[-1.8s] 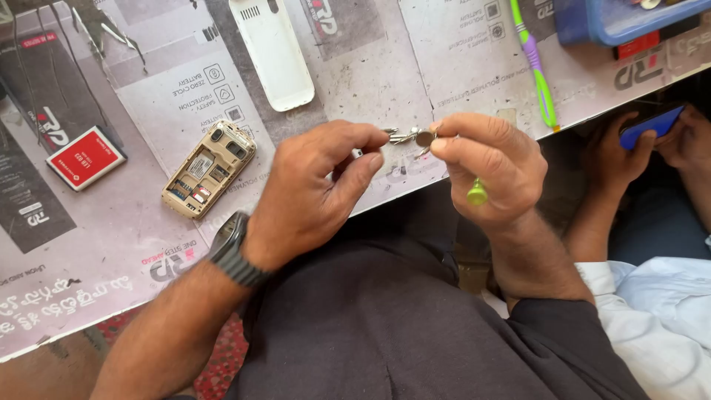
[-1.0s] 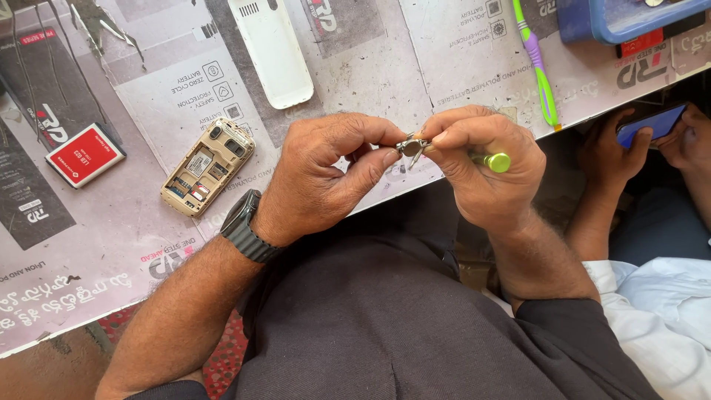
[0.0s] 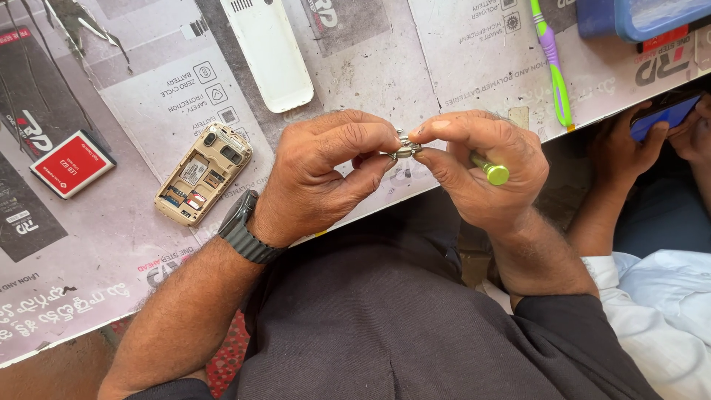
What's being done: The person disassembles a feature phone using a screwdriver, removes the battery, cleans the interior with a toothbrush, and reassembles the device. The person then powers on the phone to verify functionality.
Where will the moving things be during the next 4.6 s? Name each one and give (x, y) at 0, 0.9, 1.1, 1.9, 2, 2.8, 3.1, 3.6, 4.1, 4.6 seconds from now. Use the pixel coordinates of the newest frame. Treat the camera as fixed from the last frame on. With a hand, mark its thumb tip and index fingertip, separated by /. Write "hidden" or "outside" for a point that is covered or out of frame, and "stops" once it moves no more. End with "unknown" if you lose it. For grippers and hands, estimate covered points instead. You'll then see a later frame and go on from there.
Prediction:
green precision screwdriver: (491, 170) (492, 175) (494, 176) (474, 159) (483, 154) (480, 145) (479, 137) (485, 122) (470, 121) (478, 129)
round magnet with screwdriver bits: (405, 150) (406, 153) (407, 149) (405, 144) (405, 142) (398, 144) (399, 145) (409, 139) (407, 140) (405, 135)
left hand: (392, 158)/(397, 148) (392, 155)/(398, 143) (394, 155)/(398, 136) (399, 150)/(404, 141) (393, 156)/(400, 133) (387, 138)/(377, 108) (378, 133)/(371, 102) (394, 149)/(379, 107) (401, 144)/(404, 128) (399, 143)/(398, 131)
right hand: (420, 152)/(440, 129) (422, 153)/(449, 125) (425, 149)/(454, 121) (407, 150)/(417, 128) (417, 148)/(424, 127) (412, 152)/(414, 132) (412, 145)/(413, 130) (427, 137)/(422, 126) (425, 134)/(416, 129) (415, 146)/(411, 130)

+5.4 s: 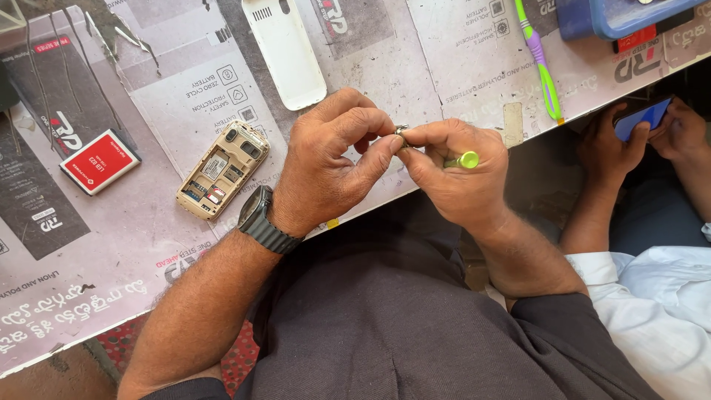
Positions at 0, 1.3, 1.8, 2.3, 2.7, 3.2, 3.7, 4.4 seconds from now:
green precision screwdriver: (464, 160) (468, 177) (475, 175) (481, 153) (474, 146) (472, 141) (479, 114) (457, 103)
round magnet with screwdriver bits: (401, 136) (400, 139) (405, 137) (401, 134) (401, 127) (401, 119) (417, 94) (423, 88)
left hand: (400, 140)/(392, 133) (385, 142)/(396, 124) (391, 144)/(398, 127) (388, 144)/(394, 125) (389, 135)/(395, 122) (388, 129)/(392, 118) (411, 105)/(409, 89) (417, 99)/(418, 84)
right hand: (402, 148)/(408, 136) (403, 149)/(413, 136) (404, 147)/(423, 139) (412, 143)/(416, 127) (415, 141)/(413, 118) (409, 132)/(415, 115) (418, 108)/(423, 90) (429, 97)/(437, 87)

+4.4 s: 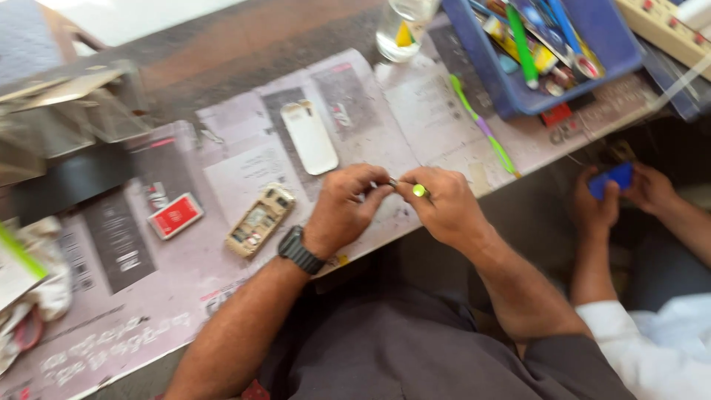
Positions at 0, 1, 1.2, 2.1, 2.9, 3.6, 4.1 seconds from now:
green precision screwdriver: (420, 191) (659, 83) (503, 180) (432, 200) (439, 192) stops
left hand: (389, 188)/(388, 179) (395, 192)/(391, 186) (388, 190)/(384, 179) (378, 195)/(379, 185) (373, 189)/(378, 183) (373, 191)/(381, 186) (374, 194)/(375, 185)
right hand: (399, 190)/(404, 184) (552, 117)/(544, 82) (435, 180)/(443, 149) (390, 194)/(392, 189) (395, 192)/(395, 185) (393, 193)/(391, 178) (392, 194)/(393, 184)

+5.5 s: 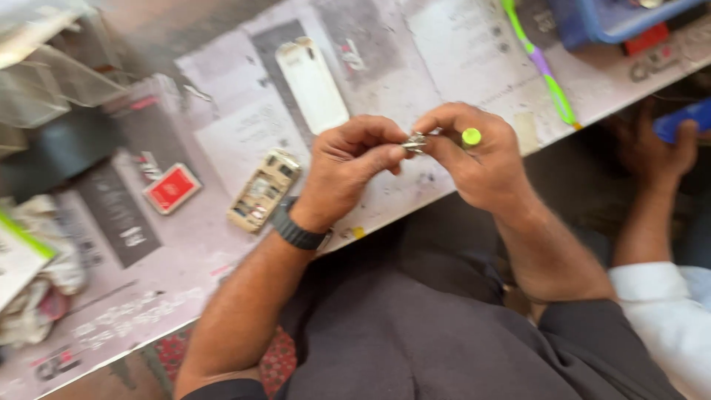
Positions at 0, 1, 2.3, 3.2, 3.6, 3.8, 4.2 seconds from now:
green precision screwdriver: (470, 137) (485, 155) (473, 163) (467, 156) (477, 146) (466, 151) (466, 131)
right hand: (423, 142)/(420, 132) (421, 148)/(433, 134) (409, 151)/(420, 145) (407, 146)/(411, 135) (416, 140)/(416, 132) (419, 140)/(419, 134) (428, 135)/(420, 133)

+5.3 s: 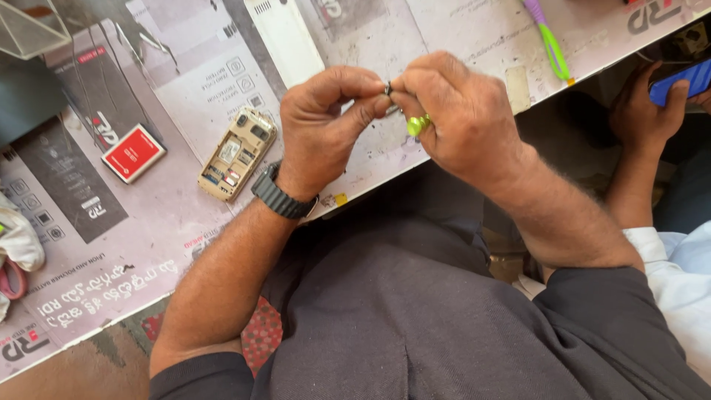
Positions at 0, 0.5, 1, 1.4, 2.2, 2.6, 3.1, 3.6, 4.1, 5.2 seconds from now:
green precision screwdriver: (418, 126) (432, 107) (427, 125) (471, 72) (435, 128) (472, 64) (448, 74) (447, 100) (447, 87) (457, 98)
round magnet with screwdriver bits: (388, 88) (389, 94) (364, 77) (366, 78) (366, 83) (370, 87) (389, 98) (388, 93) (387, 88) (404, 101)
small metal screwdriver bit: hidden hidden hidden (431, 92) (428, 106) (454, 68) (394, 75) hidden hidden hidden
left hand: (384, 101)/(382, 89) (381, 101)/(378, 85) (356, 83)/(349, 69) (357, 83)/(352, 68) (357, 88)/(353, 67) (359, 95)/(357, 78) (377, 106)/(375, 88) (377, 104)/(375, 86) (372, 96)/(379, 84) (391, 93)/(401, 84)
right hand: (394, 93)/(407, 87) (410, 89)/(410, 87) (414, 117)/(418, 106) (449, 79)/(448, 72) (440, 105)/(436, 101) (448, 77)/(455, 70) (397, 85)/(407, 70) (399, 99)/(404, 83) (396, 103)/(399, 81) (420, 103)/(414, 88)

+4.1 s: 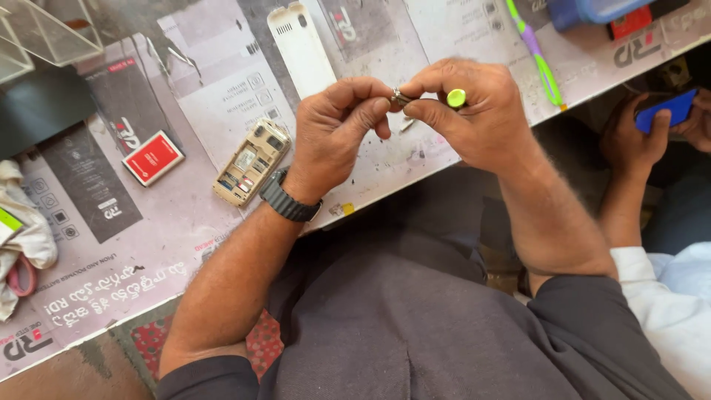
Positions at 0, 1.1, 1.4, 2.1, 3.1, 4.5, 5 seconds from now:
green precision screwdriver: (455, 99) (463, 110) (466, 88) (473, 81) (457, 133) (470, 97) (469, 95)
round magnet with screwdriver bits: (400, 99) (415, 112) (409, 105) (412, 97) (404, 104) (409, 98) (409, 100)
left hand: (386, 106)/(393, 96) (403, 105)/(412, 97) (393, 91)/(405, 82) (404, 104)/(406, 84) (390, 110)/(394, 108) (400, 107)/(404, 99) (399, 100)/(403, 93)
right hand: (408, 113)/(412, 92) (430, 114)/(424, 100) (422, 101)/(415, 95) (434, 92)/(423, 91) (406, 111)/(417, 101) (424, 101)/(415, 93) (429, 100)/(421, 96)

